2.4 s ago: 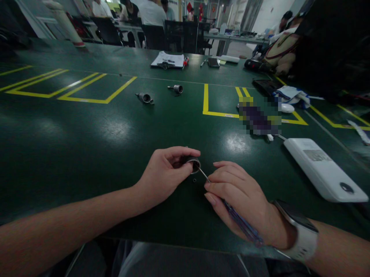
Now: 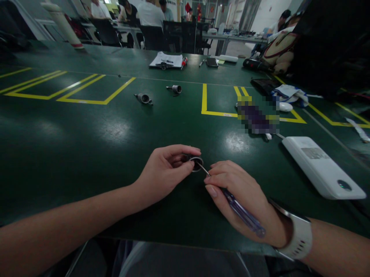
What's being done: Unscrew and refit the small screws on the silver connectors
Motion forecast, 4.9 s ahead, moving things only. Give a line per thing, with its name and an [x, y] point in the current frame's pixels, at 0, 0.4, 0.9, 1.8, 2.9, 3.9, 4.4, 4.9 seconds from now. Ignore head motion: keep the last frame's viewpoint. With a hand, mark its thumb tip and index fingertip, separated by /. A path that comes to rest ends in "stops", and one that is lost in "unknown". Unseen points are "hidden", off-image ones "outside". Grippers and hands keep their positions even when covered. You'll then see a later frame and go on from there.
purple-handled screwdriver: [232, 200] [232, 203] [239, 198] [213, 146] [211, 145] [204, 144] [204, 144] [202, 147]
silver cylindrical connector: [194, 163] [192, 162] [189, 155] [179, 132] [180, 140] stops
left hand: [199, 165]/[202, 154] [195, 162]/[202, 156] [193, 158]/[199, 145] [189, 138]/[184, 130] [182, 139]/[183, 140] [182, 140]/[184, 143] [183, 139]/[184, 141] [179, 142]/[183, 143]
right hand: [209, 193]/[202, 190] [209, 193]/[203, 191] [216, 191]/[206, 189] [201, 146]/[199, 148] [204, 142]/[198, 149] [207, 139]/[200, 146] [206, 140]/[199, 148] [208, 143]/[202, 152]

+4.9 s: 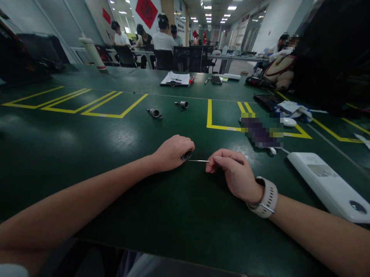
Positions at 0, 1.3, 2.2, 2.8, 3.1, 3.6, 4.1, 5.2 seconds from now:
purple-handled screwdriver: [208, 161] [213, 166] [211, 161] [211, 161] [209, 158] [209, 158] [211, 161] [206, 160]
right hand: [214, 157]/[209, 165] [205, 166]/[199, 170] [209, 159]/[201, 165] [208, 160]/[202, 166] [212, 155]/[205, 162] [211, 156]/[204, 162] [207, 160]/[200, 165] [213, 157]/[209, 165]

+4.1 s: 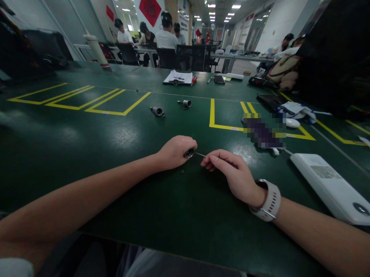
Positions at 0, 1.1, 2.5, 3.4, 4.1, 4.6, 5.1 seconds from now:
right hand: [211, 158]/[204, 163] [217, 155]/[212, 163] [209, 161]/[200, 165] [212, 158]/[204, 163] [214, 154]/[209, 160] [217, 154]/[214, 161] [217, 157]/[214, 165]

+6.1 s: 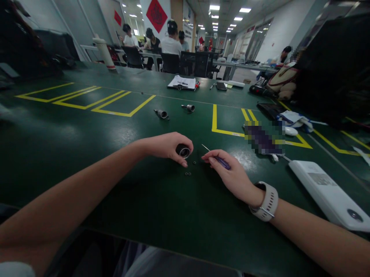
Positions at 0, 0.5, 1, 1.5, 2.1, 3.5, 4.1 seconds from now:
purple-handled screwdriver: [218, 158] [205, 156] [175, 152] [207, 122] hidden [219, 151] [216, 162]
silver cylindrical connector: [183, 151] [184, 161] hidden hidden hidden [220, 125] [220, 125]
silver cylindrical connector: [162, 114] [162, 114] [162, 114] [162, 114] [165, 112] [176, 153] [179, 151]
left hand: [185, 168]/[189, 157] [184, 178]/[195, 164] [162, 111]/[160, 111] [152, 114]/[152, 116] [172, 116]/[168, 116] [190, 167]/[183, 158] [185, 162]/[186, 151]
right hand: [210, 159]/[204, 158] [196, 161]/[193, 156] [170, 177]/[170, 164] [209, 133]/[205, 133] [214, 125]/[213, 124] [217, 138]/[215, 153] [207, 154]/[212, 169]

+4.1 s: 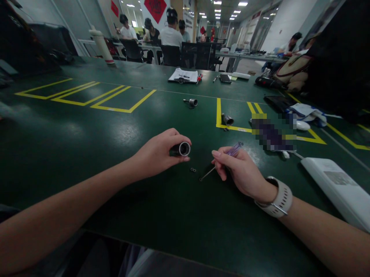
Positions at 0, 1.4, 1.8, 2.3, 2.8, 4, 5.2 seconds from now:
purple-handled screwdriver: [223, 160] [214, 192] [215, 194] [214, 197] [215, 196] [213, 188] [217, 184]
silver cylindrical connector: [183, 148] [191, 156] stops
left hand: [188, 160]/[190, 148] [195, 158]/[199, 150] [195, 157]/[199, 150] [196, 157]/[200, 149] [196, 158]/[200, 150] [195, 157]/[201, 148] [195, 157]/[199, 147]
right hand: [213, 152]/[219, 168] [203, 189]/[197, 187] [205, 190]/[199, 192] [204, 192]/[198, 193] [203, 189]/[198, 190] [204, 184]/[197, 183] [206, 182]/[198, 184]

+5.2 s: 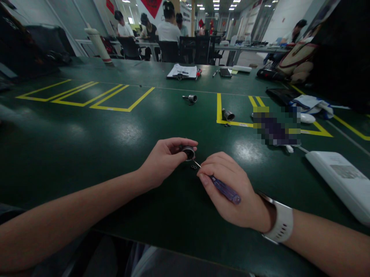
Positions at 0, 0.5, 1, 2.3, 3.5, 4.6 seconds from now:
purple-handled screwdriver: [217, 182] [217, 183] [222, 167] [213, 186] [236, 160] [224, 155]
left hand: [194, 155]/[199, 145] [193, 155]/[199, 146] [192, 160]/[200, 149] [193, 155]/[199, 145] [192, 154]/[192, 140] [193, 150]/[195, 138]
right hand: [205, 180]/[197, 182] [206, 179]/[198, 183] [207, 165]/[201, 170] [203, 183]/[196, 183] [222, 158]/[212, 149] [214, 148]/[210, 158]

